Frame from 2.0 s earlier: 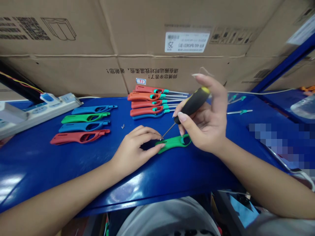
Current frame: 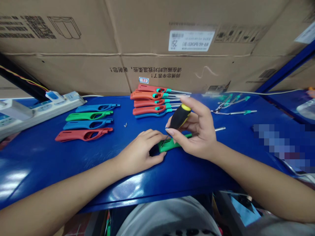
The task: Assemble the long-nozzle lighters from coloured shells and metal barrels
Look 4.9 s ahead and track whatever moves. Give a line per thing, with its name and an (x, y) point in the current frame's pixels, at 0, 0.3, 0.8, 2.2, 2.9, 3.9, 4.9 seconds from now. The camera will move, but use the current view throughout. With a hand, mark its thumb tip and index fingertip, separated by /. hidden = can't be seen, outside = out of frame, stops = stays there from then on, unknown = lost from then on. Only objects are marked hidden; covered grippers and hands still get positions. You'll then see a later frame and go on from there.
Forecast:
black and yellow screwdriver: (176, 122) (176, 122) (176, 124) (162, 124) (176, 128) (165, 128) (170, 127)
right hand: (169, 133)/(179, 97) (169, 134)/(180, 98) (168, 135)/(177, 101) (172, 116)/(151, 107) (166, 136)/(162, 119) (169, 122)/(151, 108) (167, 125)/(161, 108)

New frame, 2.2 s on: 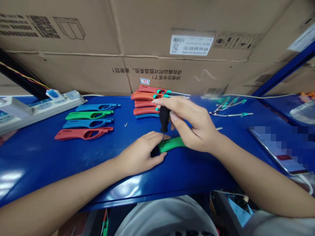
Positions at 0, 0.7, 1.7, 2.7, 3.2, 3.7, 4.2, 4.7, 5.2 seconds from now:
black and yellow screwdriver: (164, 123) (178, 127) (167, 127) (172, 127) (167, 123) (169, 124) (170, 130) (168, 124) (173, 124)
right hand: (174, 116)/(154, 107) (168, 135)/(165, 118) (171, 121)/(154, 108) (169, 124)/(163, 108) (175, 116)/(157, 102) (164, 129)/(158, 115) (172, 125)/(159, 114) (177, 115)/(156, 105) (169, 122)/(163, 111)

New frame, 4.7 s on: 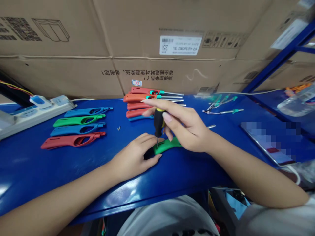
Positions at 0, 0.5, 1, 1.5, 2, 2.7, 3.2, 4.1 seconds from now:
black and yellow screwdriver: (158, 127) (164, 126) (165, 129) (161, 129) (160, 131) (189, 92) (214, 91) (197, 107)
left hand: (161, 155)/(166, 144) (161, 154)/(166, 144) (161, 154)/(166, 146) (161, 154)/(166, 146) (161, 154)/(166, 146) (150, 151)/(157, 138) (153, 140)/(164, 135) unknown
right hand: (166, 117)/(145, 108) (159, 124)/(152, 113) (154, 138)/(148, 120) (155, 137)/(147, 123) (157, 133)/(142, 128) (193, 84)/(189, 66) (208, 91)/(204, 88) (195, 110)/(190, 109)

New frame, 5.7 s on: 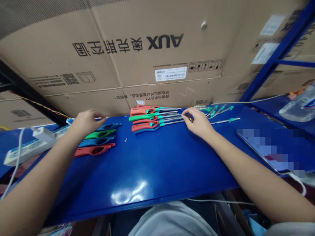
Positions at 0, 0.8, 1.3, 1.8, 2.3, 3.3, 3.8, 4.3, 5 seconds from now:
blue lighter shell half: (106, 127) (120, 129) (133, 130) (154, 146) (158, 139) (162, 135) (166, 152) (167, 150) (167, 148)
blue lighter shell half: (106, 128) (120, 130) (133, 131) (153, 147) (157, 141) (158, 141) (159, 139) stops
right hand: (183, 116)/(183, 118) (182, 119)/(179, 119) (175, 125)/(170, 126) (166, 152)/(161, 149) (174, 143)/(175, 143) (173, 128)/(180, 131) (174, 146)/(188, 144) (174, 145)/(187, 146) (196, 115)/(197, 117)

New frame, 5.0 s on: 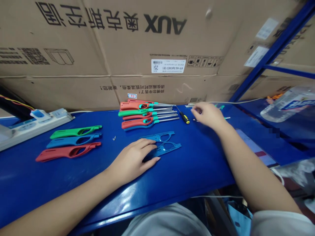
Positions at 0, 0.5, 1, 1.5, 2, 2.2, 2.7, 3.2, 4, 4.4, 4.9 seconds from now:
blue lighter shell half: (164, 149) (164, 149) (164, 148) (164, 149) (159, 149) (158, 148) (154, 147) (154, 147) (157, 146) (149, 148) (144, 149)
metal barrel with green tip and wires: hidden (211, 112) (215, 105) (218, 104) (213, 108) (197, 116) (174, 141) (159, 144) (169, 135) (168, 130) (169, 134)
left hand: (158, 158)/(159, 148) (157, 157)/(159, 148) (157, 156)/(159, 148) (157, 156)/(158, 148) (152, 155)/(153, 148) (151, 153)/(151, 148) (164, 158)/(166, 144) (163, 155)/(165, 154) (153, 150)/(155, 145) (143, 151)/(144, 148) (141, 136)/(142, 123)
right hand: (192, 113)/(192, 115) (200, 118)/(198, 118) (211, 96)/(211, 97) (224, 85)/(222, 91) (247, 77)/(238, 91) (222, 84)/(220, 97) (190, 101)/(193, 114) (163, 133)/(159, 127) (162, 130)/(163, 131) (164, 130)/(164, 130) (164, 136)/(163, 135)

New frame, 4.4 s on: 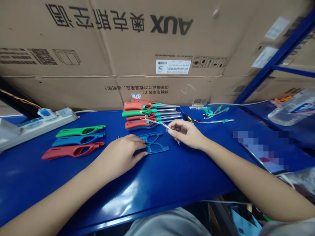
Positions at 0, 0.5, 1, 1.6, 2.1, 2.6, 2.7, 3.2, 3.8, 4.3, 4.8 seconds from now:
metal barrel with green tip and wires: (172, 132) (173, 135) (175, 134) (175, 135) (175, 139) (175, 144) stops
left hand: (146, 152)/(148, 149) (145, 137)/(146, 124) (143, 137)/(145, 131) (142, 136)/(144, 132) (144, 141)/(145, 139) (144, 147)/(146, 147) stops
right hand: (168, 132)/(168, 131) (168, 138)/(167, 136) (172, 136)/(169, 136) (172, 137)/(163, 134) (171, 143)/(169, 139) (170, 146)/(167, 148) (170, 146)/(167, 149) (171, 150)/(170, 149) (171, 150)/(171, 150) (171, 146)/(175, 152) (167, 148)/(167, 148)

